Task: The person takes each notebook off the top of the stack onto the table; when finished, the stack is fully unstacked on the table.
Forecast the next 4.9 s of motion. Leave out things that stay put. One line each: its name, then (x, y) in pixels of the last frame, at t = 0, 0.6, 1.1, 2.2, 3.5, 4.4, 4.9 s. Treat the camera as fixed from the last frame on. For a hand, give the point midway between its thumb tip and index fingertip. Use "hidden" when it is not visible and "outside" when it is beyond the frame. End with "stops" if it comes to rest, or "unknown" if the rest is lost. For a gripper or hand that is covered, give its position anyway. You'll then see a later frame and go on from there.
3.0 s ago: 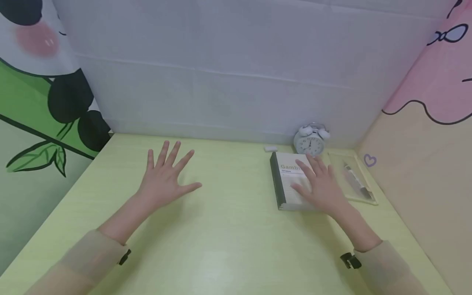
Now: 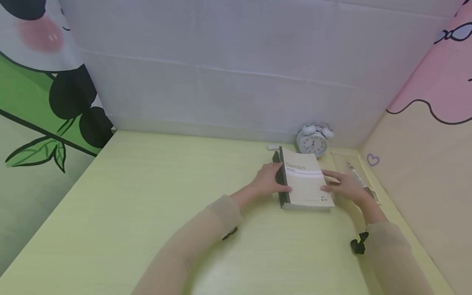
beige Gambit notebook with black spine: (305, 178) (305, 173) (298, 165) (257, 172) (250, 182) (252, 178) (252, 178)
left hand: (279, 174) (279, 170) (269, 161) (230, 168) (224, 178) (255, 168) (271, 171)
right hand: (314, 179) (317, 170) (311, 161) (266, 173) (259, 186) (293, 166) (308, 171)

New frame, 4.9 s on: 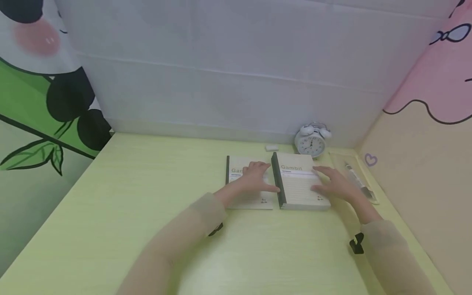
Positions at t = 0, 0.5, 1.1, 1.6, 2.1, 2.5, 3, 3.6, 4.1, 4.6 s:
beige Gambit notebook with black spine: (301, 179) (301, 179) (303, 178) (303, 170) (297, 160) (288, 151) (273, 140) (247, 136) (227, 141) (209, 156)
left hand: (268, 176) (274, 178) (277, 174) (278, 166) (269, 156) (259, 148) (245, 140) (220, 137) (201, 143) (185, 156)
right hand: (305, 176) (306, 178) (307, 178) (310, 171) (306, 162) (301, 153) (286, 145) (261, 141) (238, 146) (222, 159)

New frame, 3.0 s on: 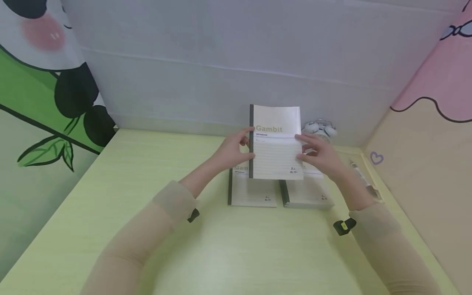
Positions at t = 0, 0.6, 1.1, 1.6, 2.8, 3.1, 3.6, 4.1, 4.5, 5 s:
beige Gambit notebook with black spine: (276, 143) (250, 138) (229, 143) (211, 157) (206, 168) stops
left hand: (248, 141) (223, 138) (204, 143) (189, 155) (186, 167) (190, 160) (210, 149) (238, 142) (254, 139) (271, 146)
right hand: (289, 147) (264, 142) (241, 146) (225, 159) (220, 169) (225, 163) (250, 153) (286, 147) (309, 145) (318, 151)

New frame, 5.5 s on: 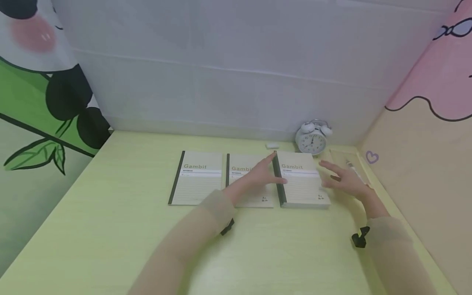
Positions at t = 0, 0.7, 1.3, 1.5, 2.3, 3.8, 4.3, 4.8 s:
beige Gambit notebook with black spine: (301, 178) (300, 178) (301, 176) (302, 176) (295, 166) (249, 139) (223, 136) (197, 143)
left hand: (273, 166) (274, 176) (280, 177) (276, 174) (268, 158) (219, 129) (192, 126) (168, 129)
right hand: (313, 173) (310, 180) (309, 175) (310, 173) (304, 163) (265, 150) (240, 152) (215, 158)

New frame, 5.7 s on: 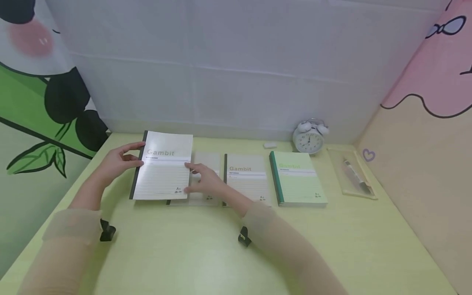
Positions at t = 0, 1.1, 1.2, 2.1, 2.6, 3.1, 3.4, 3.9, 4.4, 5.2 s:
beige Gambit notebook with black spine: (163, 165) (151, 175) stops
left hand: (139, 151) (131, 163) (131, 164) (134, 160) (143, 147) (167, 141) (181, 142) (211, 148) (241, 150) (268, 164)
right hand: (178, 176) (167, 183) (167, 185) (171, 184) (184, 167) (214, 156) (233, 151) (262, 156) (293, 156) (305, 164)

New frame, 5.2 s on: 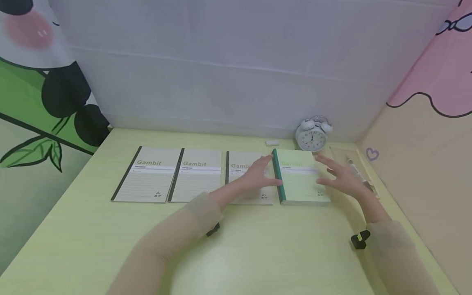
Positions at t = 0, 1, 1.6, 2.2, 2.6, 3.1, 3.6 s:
green Gambit notebook: (301, 175) (300, 175) (301, 174) (305, 164) (300, 158) (290, 157) (275, 154)
left hand: (270, 167) (273, 174) (274, 171) (275, 162) (269, 156) (259, 152) (245, 147)
right hand: (309, 169) (309, 174) (310, 173) (315, 162) (313, 155) (304, 153) (292, 148)

